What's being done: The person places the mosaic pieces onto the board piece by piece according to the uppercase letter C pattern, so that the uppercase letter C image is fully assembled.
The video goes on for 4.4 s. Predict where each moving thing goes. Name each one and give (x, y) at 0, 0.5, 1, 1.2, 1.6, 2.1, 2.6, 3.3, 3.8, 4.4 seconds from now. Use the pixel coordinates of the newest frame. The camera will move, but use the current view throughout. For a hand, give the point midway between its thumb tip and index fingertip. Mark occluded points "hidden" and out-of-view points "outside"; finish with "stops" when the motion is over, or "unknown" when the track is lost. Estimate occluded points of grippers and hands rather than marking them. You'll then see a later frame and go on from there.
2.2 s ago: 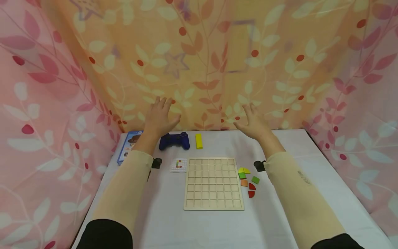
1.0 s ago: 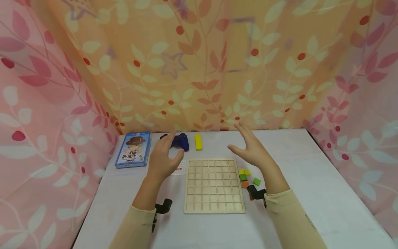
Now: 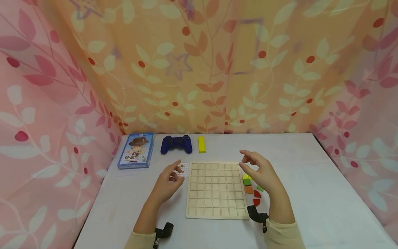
yellow quarter-circle mosaic piece: (252, 177) (252, 177) (252, 177) (252, 177) (252, 177) (252, 174) (252, 167) (231, 166) (224, 169) (223, 172)
left hand: (182, 170) (187, 180) (189, 184) stops
right hand: (239, 159) (242, 163) (244, 166) (247, 169) (250, 177) (250, 177) (249, 167) (228, 168) (222, 170) (220, 173)

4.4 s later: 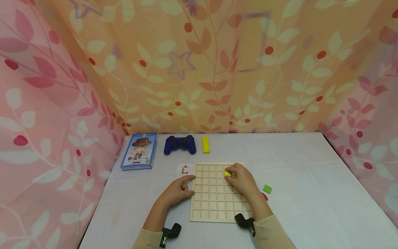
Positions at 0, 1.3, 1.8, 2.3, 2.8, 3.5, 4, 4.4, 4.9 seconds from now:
green square mosaic piece: (253, 184) (253, 184) (253, 184) (253, 184) (253, 184) (253, 184) (253, 183) (255, 178) (257, 177)
right hand: (224, 175) (225, 176) (231, 171) (244, 168) (255, 177) (256, 187) (255, 187) (259, 182) (259, 181)

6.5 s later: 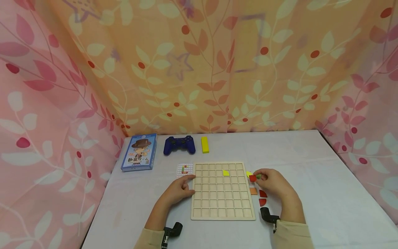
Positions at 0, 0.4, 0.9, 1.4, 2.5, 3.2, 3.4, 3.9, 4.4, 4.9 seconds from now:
red square mosaic piece: (252, 178) (249, 170) (239, 161) (226, 162) (219, 173) stops
right hand: (256, 181) (252, 171) (241, 163) (228, 164) (220, 174) (221, 173) (222, 173) (233, 168) (251, 171) (250, 176)

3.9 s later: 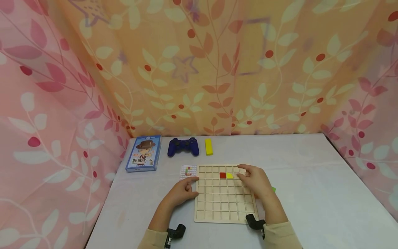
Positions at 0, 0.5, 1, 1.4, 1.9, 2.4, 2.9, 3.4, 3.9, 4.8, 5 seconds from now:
yellow quarter-circle mosaic piece: (253, 177) (253, 177) (253, 177) (253, 176) (254, 178) (254, 178) (255, 177) (253, 169) (246, 166) (222, 172) (220, 173)
right hand: (237, 171) (254, 174) (254, 178) (252, 176) (255, 178) (256, 179) (258, 179) (256, 171) (248, 168) (224, 176) (221, 176)

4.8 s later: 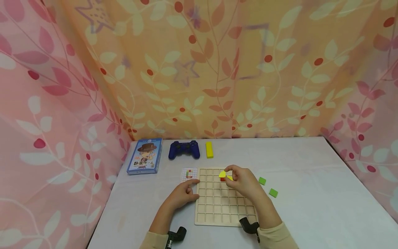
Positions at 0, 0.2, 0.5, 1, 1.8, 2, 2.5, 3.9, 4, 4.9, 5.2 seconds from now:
right hand: (224, 178) (221, 178) (218, 178) (217, 178) (217, 180) (217, 179) (220, 176) (254, 169) (258, 169) (266, 184) (266, 184)

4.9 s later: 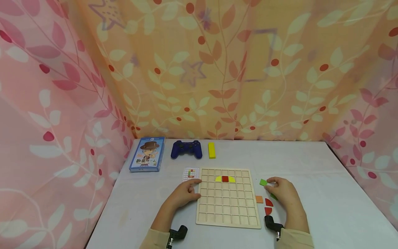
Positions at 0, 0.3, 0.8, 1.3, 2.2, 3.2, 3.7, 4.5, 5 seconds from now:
green square mosaic piece: (264, 183) (264, 182) (264, 177) (260, 172) (239, 174) (218, 181) (218, 184) stops
right hand: (267, 186) (267, 186) (268, 181) (264, 175) (242, 178) (221, 184) (220, 185) (220, 186) (227, 183)

